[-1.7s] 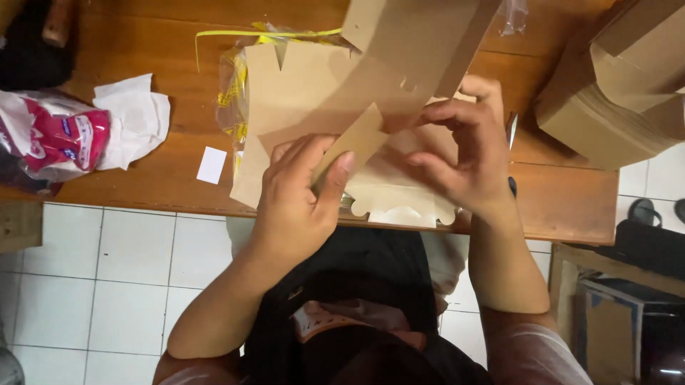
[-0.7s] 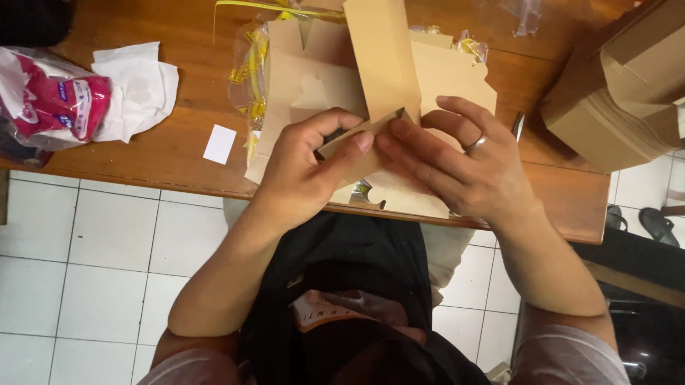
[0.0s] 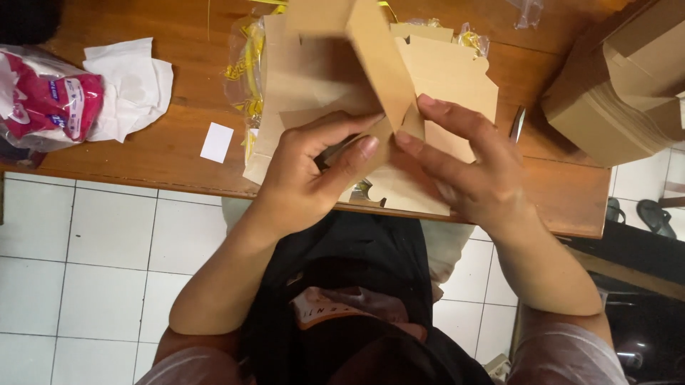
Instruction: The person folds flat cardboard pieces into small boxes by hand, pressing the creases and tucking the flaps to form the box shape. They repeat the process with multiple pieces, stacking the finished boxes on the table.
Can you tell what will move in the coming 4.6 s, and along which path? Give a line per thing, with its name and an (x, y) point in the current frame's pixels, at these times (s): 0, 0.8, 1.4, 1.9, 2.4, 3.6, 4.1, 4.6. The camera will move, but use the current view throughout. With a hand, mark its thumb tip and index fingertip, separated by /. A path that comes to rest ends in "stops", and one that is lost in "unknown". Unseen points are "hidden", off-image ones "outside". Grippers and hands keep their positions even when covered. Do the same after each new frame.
brown cardboard folding box: (369, 91) (332, 107) (314, 102) (348, 107) (351, 102) (409, 107) (390, 111) (384, 114)
left hand: (370, 143)/(388, 115) (370, 160)/(365, 119) (349, 129)/(356, 112) (400, 160)/(388, 163) (404, 156)/(398, 159) (437, 184)/(423, 152) (414, 165)/(395, 176) (441, 175)/(446, 158)
right hand: (405, 151)/(403, 136) (398, 166)/(412, 113) (407, 191)/(417, 150) (431, 155)/(445, 143) (432, 142)/(451, 142) (496, 161)/(491, 136) (481, 190)/(477, 178) (481, 170)/(490, 162)

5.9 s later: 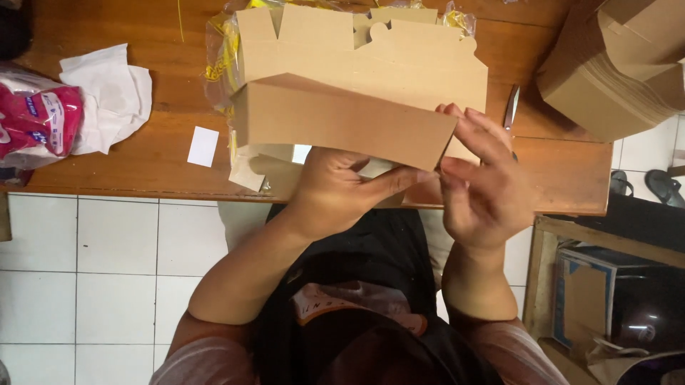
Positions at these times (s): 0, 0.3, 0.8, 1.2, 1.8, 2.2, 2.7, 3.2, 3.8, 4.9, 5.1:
brown cardboard folding box: (348, 134) (375, 134) (438, 160) (431, 137) (443, 121) (441, 120) (444, 121) (449, 115) (438, 121) (365, 101) (368, 91)
left hand: (423, 179)/(426, 138) (435, 194)/(445, 152) (370, 163)/(333, 103) (364, 141)/(361, 121) (383, 181)/(387, 149) (389, 174)/(395, 155) (400, 179)/(396, 166) (413, 185)/(405, 169) (409, 170)/(391, 128) (317, 91)/(252, 5) (290, 136)/(245, 70)
right hand: (453, 169)/(450, 163) (453, 139)/(475, 138) (556, 118)/(582, 108) (503, 235)/(483, 169) (434, 174)/(442, 159) (428, 175)/(437, 156) (430, 174)/(440, 160) (442, 167)/(455, 157) (422, 155)/(423, 142) (344, 209)/(330, 200) (422, 170)/(437, 164)

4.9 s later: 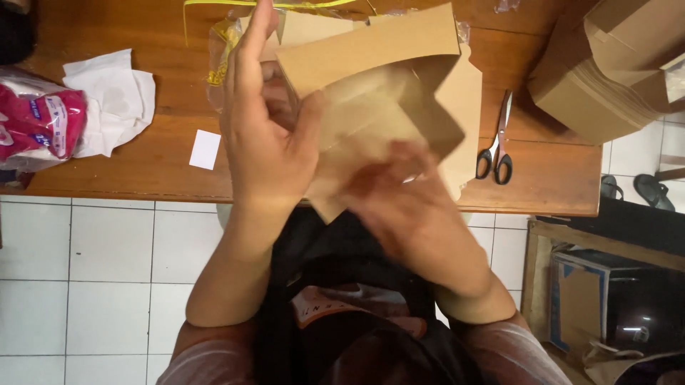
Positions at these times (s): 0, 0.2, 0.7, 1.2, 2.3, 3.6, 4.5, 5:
brown cardboard folding box: (369, 102) (372, 91) (376, 103) (393, 105) (381, 118) (418, 75) (404, 82) (407, 77)
left hand: (324, 91)/(262, 9) (298, 134)/(258, 70) (422, 135)/(390, 122) (420, 121)/(411, 130) (405, 116)/(382, 127) (418, 138)/(418, 114) (392, 155)/(396, 119) (404, 152)/(406, 120)
right hand: (348, 207)/(334, 197) (424, 167)/(439, 162) (447, 157)/(474, 145) (419, 159)/(449, 139) (437, 144)/(425, 134) (442, 142)/(458, 140) (421, 145)/(443, 149) (427, 147)/(427, 140)

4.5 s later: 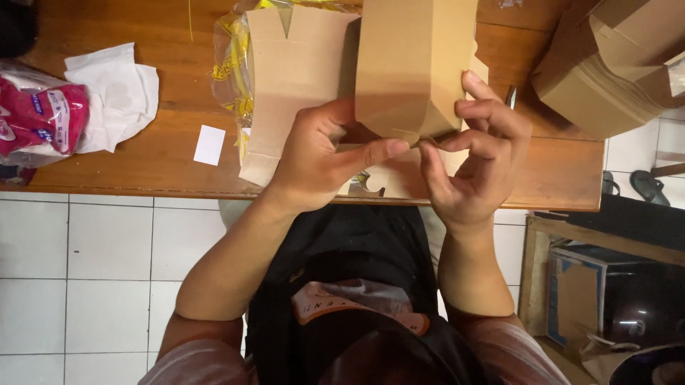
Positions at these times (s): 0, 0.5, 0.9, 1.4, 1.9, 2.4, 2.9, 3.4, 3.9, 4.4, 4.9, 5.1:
brown cardboard folding box: (412, 75) (415, 70) (447, 160) (429, 139) (428, 135) (424, 122) (422, 128) (421, 137) (422, 152) (497, 159) (479, 88) (520, 94)
left hand: (401, 149)/(404, 113) (411, 146)/(413, 114) (373, 184)/(390, 188) (349, 131)/(362, 86) (355, 113)/(363, 66) (363, 126)/(383, 81) (375, 119)/(375, 74) (379, 114)/(390, 58) (386, 121)/(381, 70) (415, 131)/(437, 116) (401, 112)/(351, 132) (423, 89)/(404, 84)
right hand: (428, 139)/(451, 142) (434, 141)/(434, 134) (538, 115)/(543, 94) (479, 125)/(491, 86) (486, 109)/(476, 83) (439, 124)/(440, 85) (441, 120)/(448, 80) (433, 121)/(439, 73) (440, 107)/(452, 62) (526, 142)/(507, 124) (480, 151)/(517, 122) (512, 145)/(555, 126)

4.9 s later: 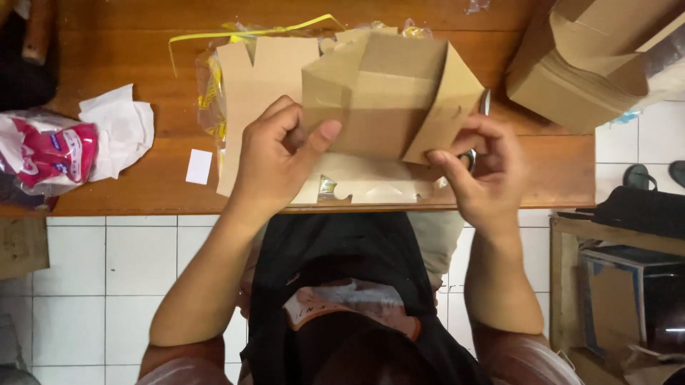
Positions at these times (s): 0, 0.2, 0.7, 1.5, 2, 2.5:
brown cardboard folding box: (391, 102) (431, 103) outside outside outside outside
left hand: (335, 127)/(299, 148) (354, 105)/(343, 102) (573, 108)/(623, 25) (558, 58)/(564, 14) (553, 68)/(565, 5) (306, 78)/(294, 35)
right hand: (432, 156)/(463, 126) (461, 148)/(500, 127) outside (644, 95)/outside (641, 101)/outside (449, 67)/(458, 28)

